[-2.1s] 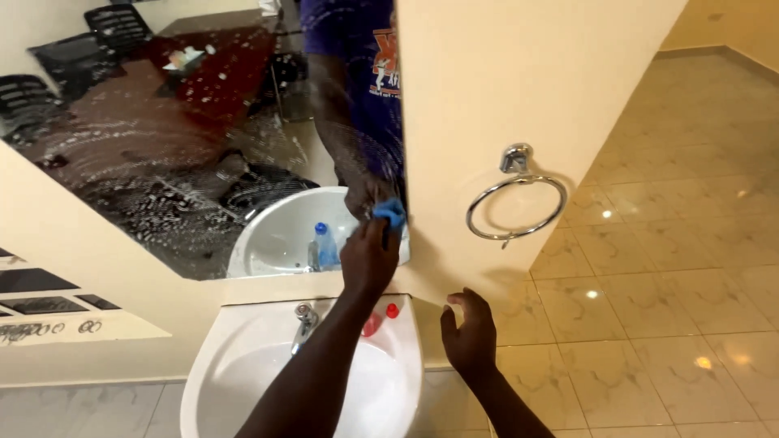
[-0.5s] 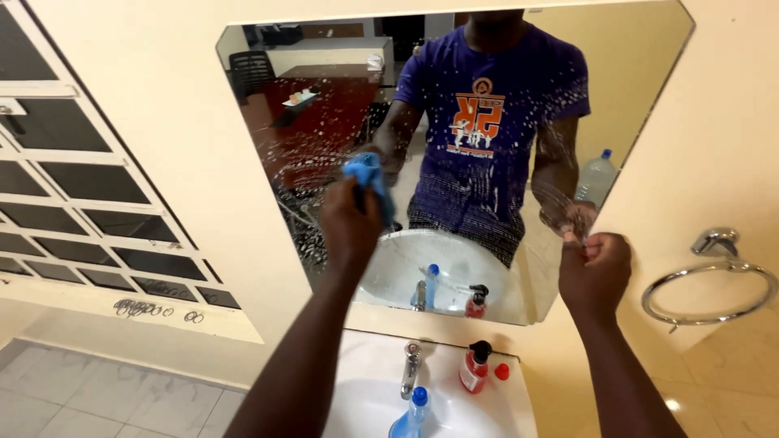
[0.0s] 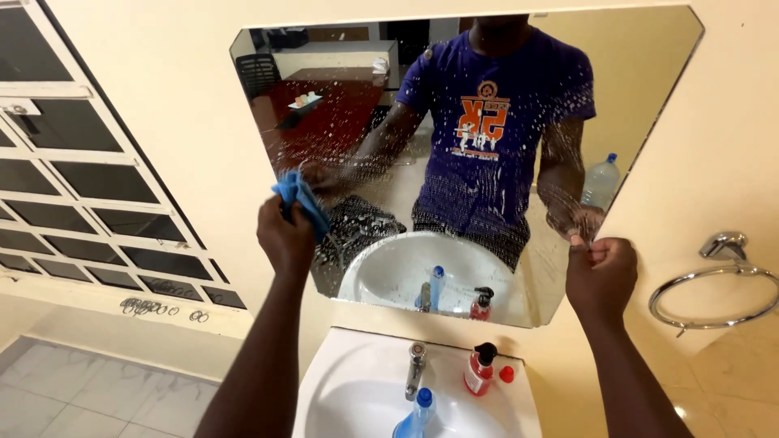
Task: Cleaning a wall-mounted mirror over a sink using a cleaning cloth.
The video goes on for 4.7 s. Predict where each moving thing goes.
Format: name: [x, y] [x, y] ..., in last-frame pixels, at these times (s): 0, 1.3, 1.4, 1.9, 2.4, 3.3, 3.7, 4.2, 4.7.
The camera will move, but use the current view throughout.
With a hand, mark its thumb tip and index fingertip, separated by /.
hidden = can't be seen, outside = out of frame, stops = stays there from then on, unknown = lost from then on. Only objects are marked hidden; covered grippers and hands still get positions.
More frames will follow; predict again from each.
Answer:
blue cleaning cloth: [299, 202] [310, 243] [306, 248] [369, 245] [504, 219] [544, 188] [496, 129] [625, 171] [613, 205]
left hand: [295, 205]/[287, 197] [300, 244]/[294, 242] [297, 248]/[290, 249] [366, 248]/[361, 250] [500, 237]/[495, 226] [544, 203]/[538, 195] [499, 144]/[483, 135] [625, 192]/[615, 179] [610, 222]/[601, 209]
right hand: [574, 239]/[594, 250] [577, 243]/[599, 254] [574, 245]/[597, 254] [570, 251]/[595, 253] [574, 252]/[594, 252] [574, 257]/[589, 250] [571, 258]/[588, 250] [572, 272]/[582, 258] [590, 250]/[598, 230]

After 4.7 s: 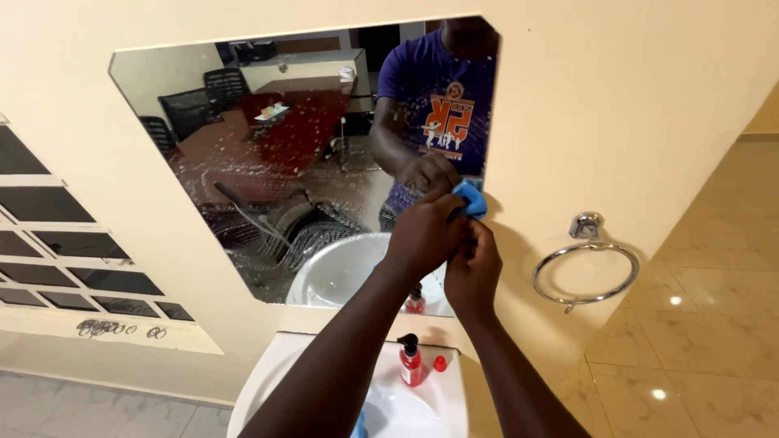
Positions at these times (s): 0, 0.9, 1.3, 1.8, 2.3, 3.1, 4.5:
blue cleaning cloth: [470, 200] [270, 179] [306, 179] [274, 152] [137, 152] [102, 116] [254, 155]
left hand: [461, 215]/[457, 204] [122, 200]/[68, 160] [105, 151]/[63, 111] [119, 151]/[71, 114] [119, 154]/[78, 118] [122, 157]/[82, 121] [114, 151]/[67, 114]
right hand: [460, 243]/[465, 224] [270, 196]/[279, 191] [306, 194]/[316, 187] [268, 161]/[282, 158] [151, 170]/[146, 155] [124, 129]/[90, 104] [273, 176]/[251, 142]

